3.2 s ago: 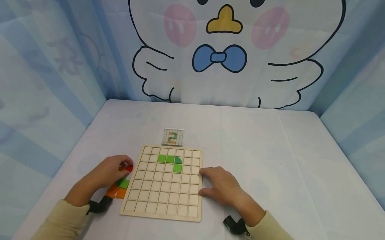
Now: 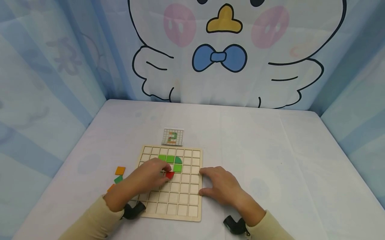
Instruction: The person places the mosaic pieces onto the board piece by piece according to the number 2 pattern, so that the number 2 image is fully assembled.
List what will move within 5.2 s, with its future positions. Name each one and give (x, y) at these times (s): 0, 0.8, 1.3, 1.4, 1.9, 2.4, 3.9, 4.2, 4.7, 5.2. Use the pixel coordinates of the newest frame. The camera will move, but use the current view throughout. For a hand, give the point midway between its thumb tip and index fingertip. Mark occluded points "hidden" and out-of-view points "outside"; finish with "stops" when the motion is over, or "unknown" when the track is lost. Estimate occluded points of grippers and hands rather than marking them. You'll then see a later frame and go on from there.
left hand: (171, 176) (177, 177) (177, 177) (177, 177) (177, 177) (177, 176) (143, 160) (134, 163) (126, 171) (125, 174)

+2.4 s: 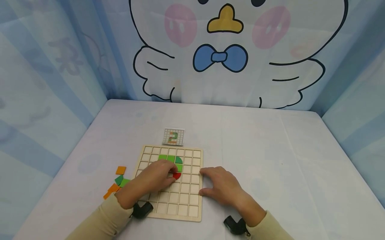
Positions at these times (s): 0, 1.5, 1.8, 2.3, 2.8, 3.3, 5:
orange square tile: (121, 170) (121, 170) (121, 170) (121, 170) (121, 171) (121, 171) (130, 167)
left hand: (177, 176) (144, 160) (135, 163) (127, 171) (126, 174) (122, 170) (130, 167)

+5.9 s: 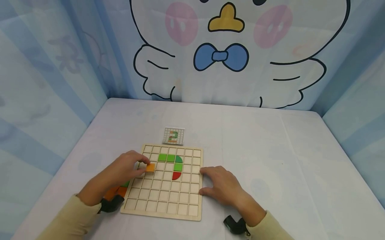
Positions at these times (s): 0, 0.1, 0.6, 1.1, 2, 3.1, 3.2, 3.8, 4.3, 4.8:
orange square tile: (150, 167) (152, 168) (159, 171) (163, 174) (168, 175) stops
left hand: (151, 168) (152, 168) (160, 171) (163, 173) (167, 174) (164, 173) (163, 172) (150, 168) (134, 169) (125, 173)

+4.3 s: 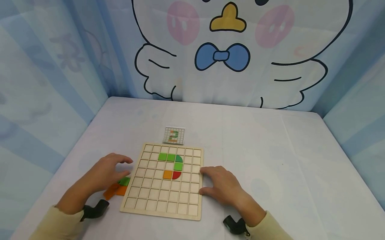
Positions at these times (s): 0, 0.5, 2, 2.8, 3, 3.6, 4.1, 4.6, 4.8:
dark green quarter-circle tile: hidden (120, 176) (124, 171) (129, 166) stops
left hand: (134, 168) (125, 172) (125, 172) (132, 165) stops

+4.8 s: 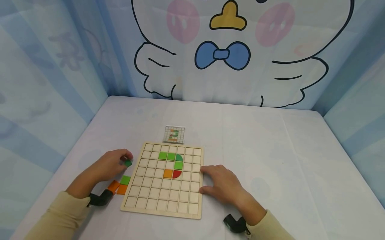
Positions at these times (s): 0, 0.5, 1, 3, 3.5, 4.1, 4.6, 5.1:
dark green quarter-circle tile: (128, 163) (128, 163) (127, 163) (157, 172) stops
left hand: (132, 163) (132, 163) (132, 163) (162, 171) (164, 172) (162, 172) (151, 168) (136, 171)

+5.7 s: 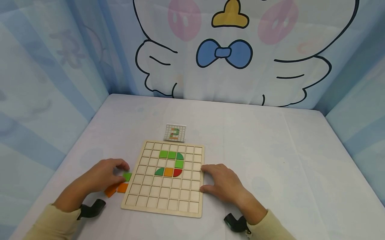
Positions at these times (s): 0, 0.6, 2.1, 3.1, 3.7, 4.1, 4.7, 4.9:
light green square tile: (127, 177) (127, 174) (144, 171) (155, 179) (155, 180) stops
left hand: (130, 175) (129, 173) (147, 171) (158, 179) (157, 179) (159, 179) stops

